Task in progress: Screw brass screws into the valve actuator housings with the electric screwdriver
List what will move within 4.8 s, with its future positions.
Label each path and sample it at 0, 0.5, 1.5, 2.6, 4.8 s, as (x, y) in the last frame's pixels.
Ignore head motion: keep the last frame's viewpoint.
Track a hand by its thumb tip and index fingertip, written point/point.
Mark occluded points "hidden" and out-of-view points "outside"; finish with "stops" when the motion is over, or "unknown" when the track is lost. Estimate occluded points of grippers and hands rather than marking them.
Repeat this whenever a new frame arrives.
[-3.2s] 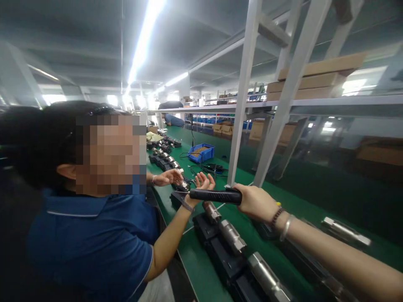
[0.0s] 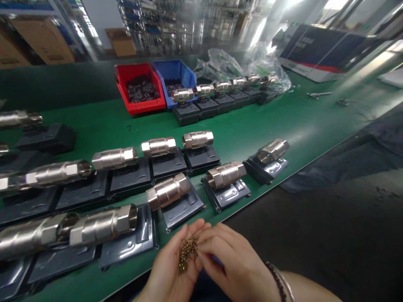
right hand: (203, 247)/(200, 258) (230, 218)/(225, 218) (225, 220)/(220, 218) (245, 166)/(237, 168) (239, 165)/(227, 161)

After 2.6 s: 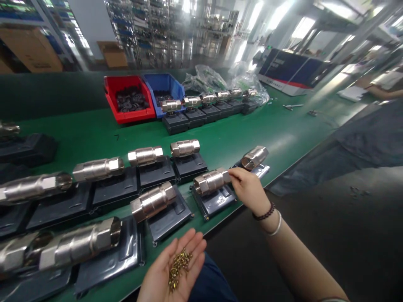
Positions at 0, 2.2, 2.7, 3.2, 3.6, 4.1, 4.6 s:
handful of brass screws: (179, 268) (172, 265) (172, 264) (172, 264) (172, 270) (170, 276) (171, 268)
steel valve with black actuator housing: (213, 190) (213, 190) (213, 190) (213, 190) (211, 196) (226, 183) (226, 183)
left hand: (180, 240)/(191, 232) (175, 237)/(182, 231) unknown
right hand: (231, 173)/(225, 175) (226, 171)/(215, 168) (224, 172)/(215, 169) (234, 175)/(227, 166) (199, 191)/(197, 187) (180, 264)/(180, 268) (202, 209)/(202, 210)

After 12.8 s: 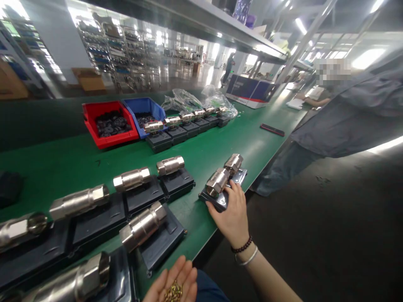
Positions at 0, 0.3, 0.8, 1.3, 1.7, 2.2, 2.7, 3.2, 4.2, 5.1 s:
steel valve with black actuator housing: (217, 189) (222, 177) (229, 174) stops
steel valve with black actuator housing: (173, 175) (173, 175) (170, 177) (195, 199) (203, 202) stops
right hand: (211, 201)/(224, 189) (215, 187)/(228, 178) (172, 182)/(167, 159) (187, 205)/(184, 186) (196, 237)/(190, 230) (185, 291)/outside (230, 216)/(227, 214) (227, 207)/(226, 210) (228, 208)/(226, 209) (229, 232)/(224, 229)

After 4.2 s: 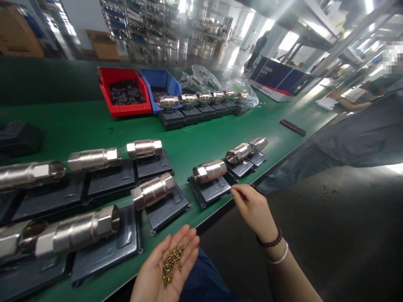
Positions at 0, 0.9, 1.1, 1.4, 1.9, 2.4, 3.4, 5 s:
left hand: (170, 242)/(182, 230) (172, 238)/(183, 228) (171, 237)/(186, 225) (172, 238)/(188, 226) (171, 239)/(182, 228) (173, 240)/(184, 230) (173, 237)/(189, 225) unknown
right hand: (234, 191)/(230, 192) (233, 211)/(228, 208) (188, 257)/(181, 257) (184, 254)/(181, 263) (212, 211)/(206, 208) (208, 213)/(204, 208) (188, 257)/(186, 258) (217, 169)/(210, 171)

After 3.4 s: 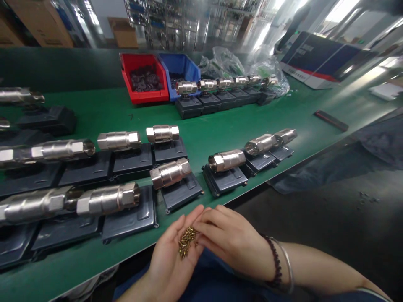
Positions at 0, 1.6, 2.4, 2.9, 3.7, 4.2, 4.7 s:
steel valve with black actuator housing: (227, 170) (227, 170) (227, 170) (227, 170) (227, 170) (234, 166) (233, 166)
right hand: (200, 236)/(198, 237) (233, 159)/(225, 161) (231, 160)/(225, 161) (233, 162)/(226, 162) (237, 184)/(232, 181) (234, 185)/(230, 183) (195, 231)/(195, 236)

